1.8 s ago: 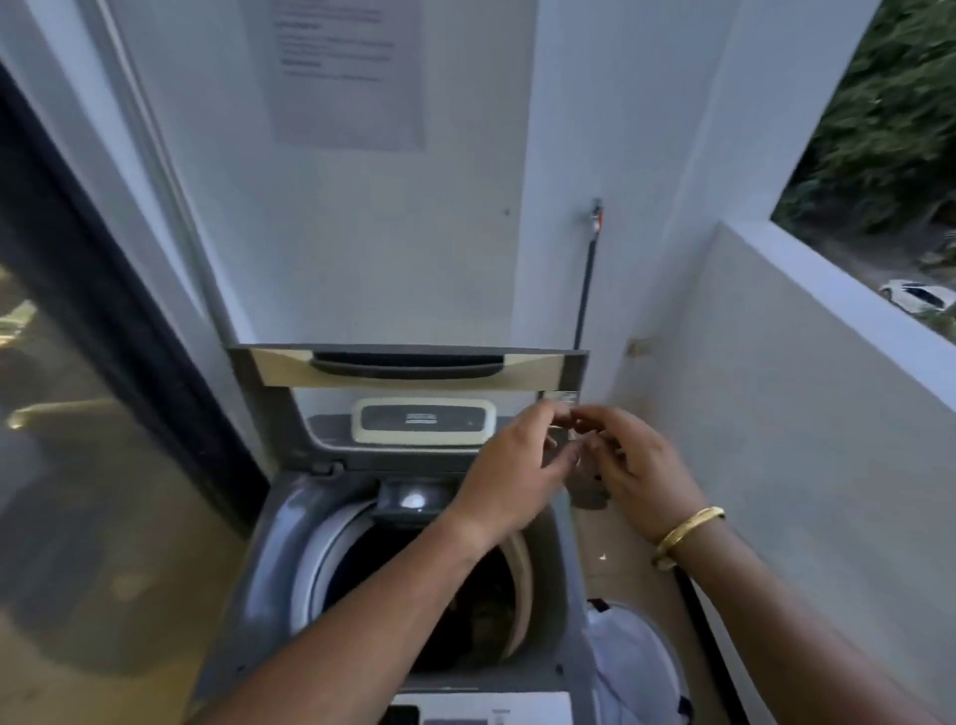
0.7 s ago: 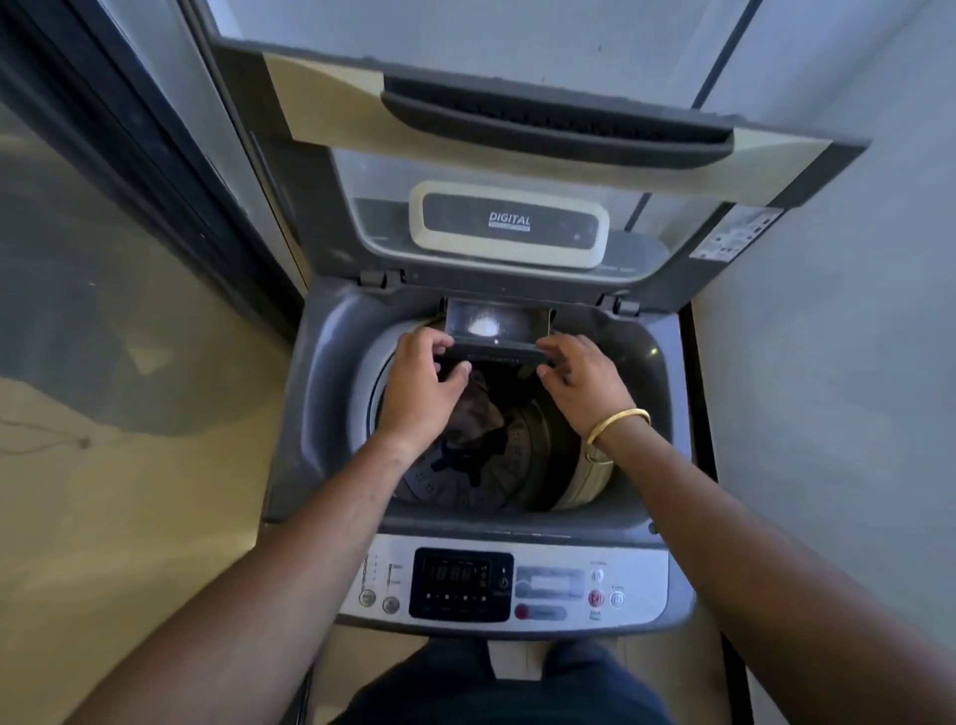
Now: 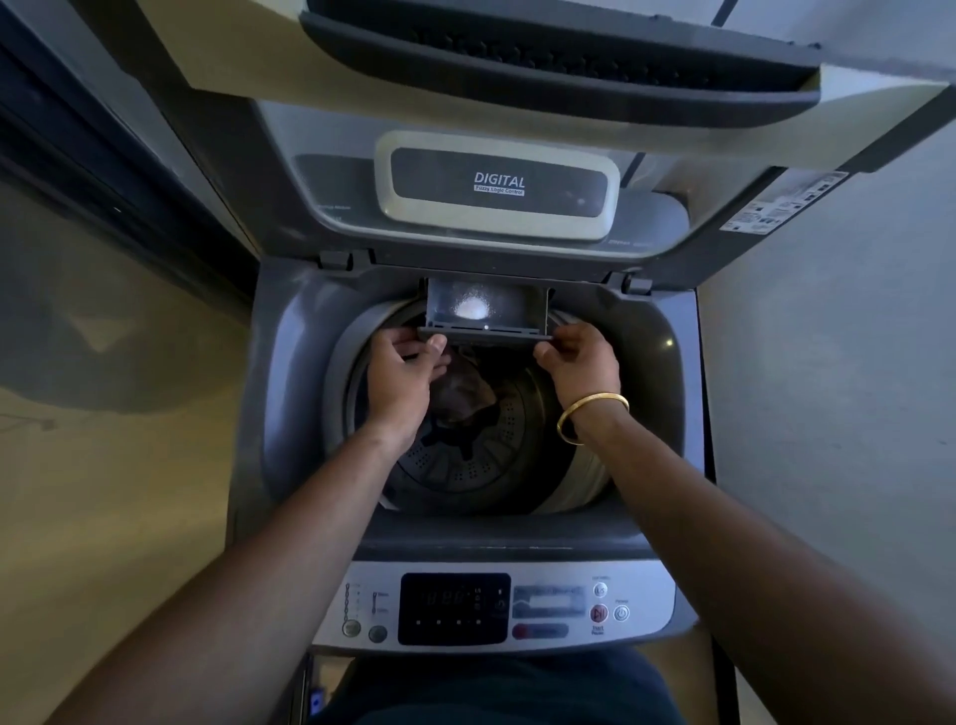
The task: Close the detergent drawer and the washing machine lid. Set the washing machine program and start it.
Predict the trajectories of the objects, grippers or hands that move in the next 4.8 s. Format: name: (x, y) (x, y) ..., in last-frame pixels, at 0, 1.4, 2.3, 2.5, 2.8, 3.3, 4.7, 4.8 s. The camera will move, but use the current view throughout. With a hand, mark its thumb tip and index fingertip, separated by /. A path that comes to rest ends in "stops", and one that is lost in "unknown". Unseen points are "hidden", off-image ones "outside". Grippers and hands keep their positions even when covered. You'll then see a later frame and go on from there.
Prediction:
grey detergent drawer: (485, 315) (487, 296) stops
washing machine lid with glass window: (500, 142) (500, 142) (543, 177) (541, 203) (547, 294) (507, 473) (469, 464) (469, 464)
left hand: (437, 337)/(418, 336) (466, 197)/(468, 245) (538, 101)/(496, 119) (529, 164)/(487, 180) (521, 265)/(478, 286) (465, 517)/(453, 524) (356, 538)/(376, 551) (352, 535)/(371, 545)
right hand: (541, 345)/(553, 333) (632, 213)/(631, 218) (662, 92)/(641, 121) (660, 170)/(640, 192) (686, 289)/(650, 289) (576, 510)/(548, 508) (637, 609)/(624, 597) (648, 626)/(631, 612)

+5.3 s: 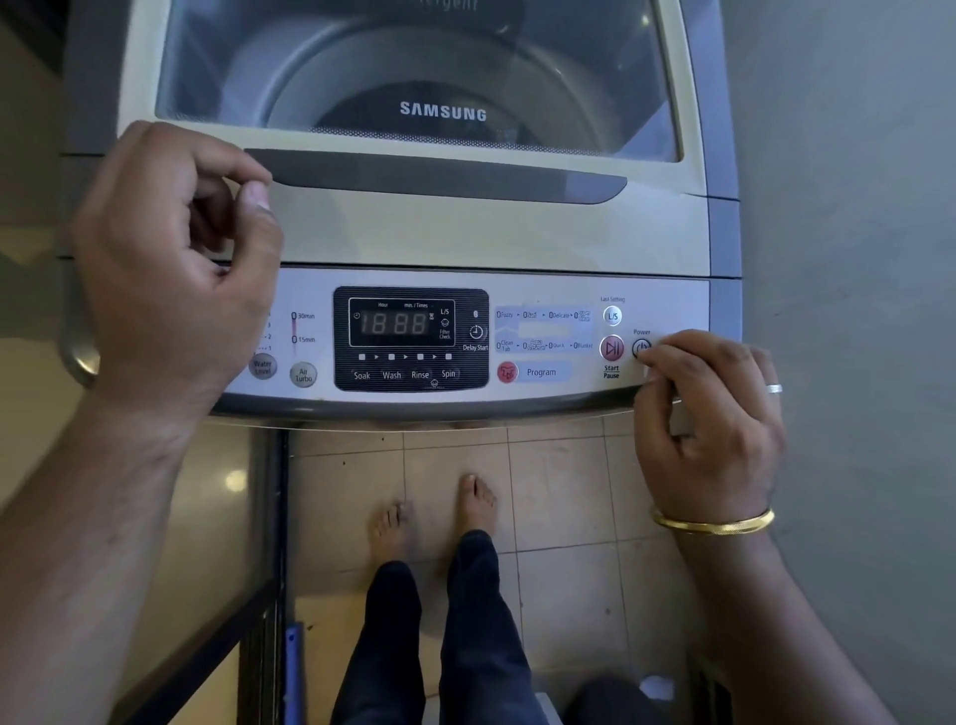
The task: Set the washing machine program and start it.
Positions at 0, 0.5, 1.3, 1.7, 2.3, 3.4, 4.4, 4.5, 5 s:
left hand: (241, 178)/(261, 183) (245, 178)/(261, 187) (234, 197)/(242, 203) (233, 192)/(241, 198) (233, 192)/(241, 198) (233, 189)/(245, 197) (228, 185)/(239, 191) stops
right hand: (682, 362)/(658, 353) (674, 363)/(652, 357) (547, 385)/(525, 367) (550, 381)/(528, 364) (547, 382)/(528, 365) (438, 403)/(407, 376) (377, 396)/(337, 360) (340, 404)/(305, 363) (318, 391)/(283, 350)

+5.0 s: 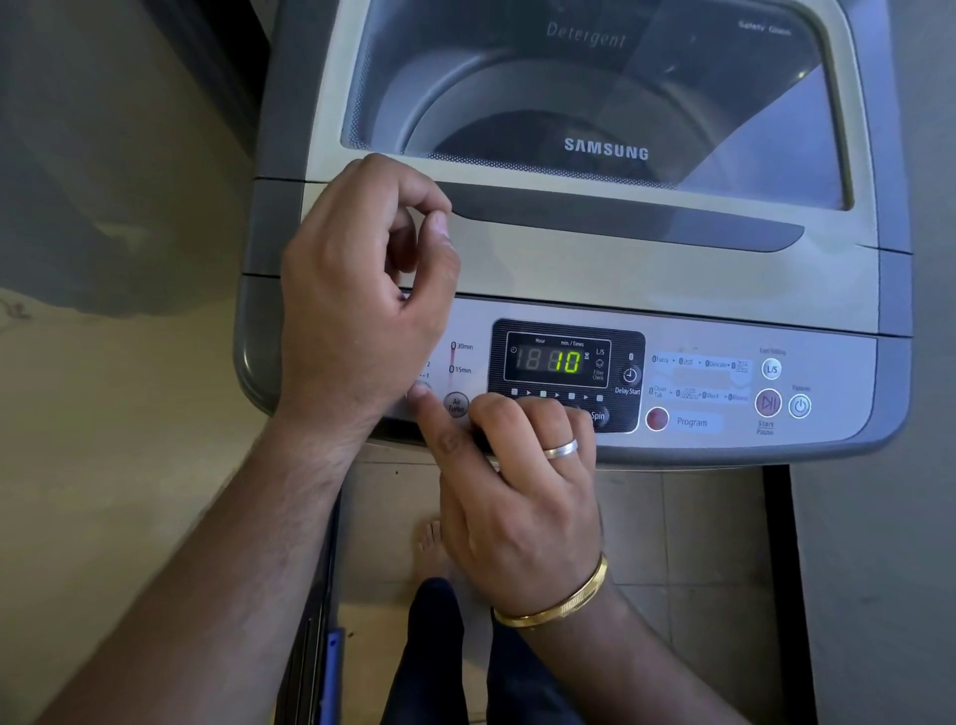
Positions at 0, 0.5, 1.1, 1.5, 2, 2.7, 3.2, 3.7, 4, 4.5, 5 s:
left hand: (415, 216)/(420, 221) (420, 215)/(424, 225) (421, 221)/(424, 232) (420, 222)/(423, 229) (416, 220)/(423, 229) (422, 228)/(425, 237) (432, 221)/(453, 223) (425, 220)/(421, 219) (425, 222)/(415, 216) (427, 226)/(417, 222) (425, 227)/(415, 224)
right hand: (475, 424)/(444, 380) (469, 420)/(443, 382) (473, 426)/(440, 386) (472, 428)/(440, 387) (474, 437)/(441, 388) (631, 435)/(604, 391) (805, 438)/(783, 398) (856, 442)/(825, 409) stops

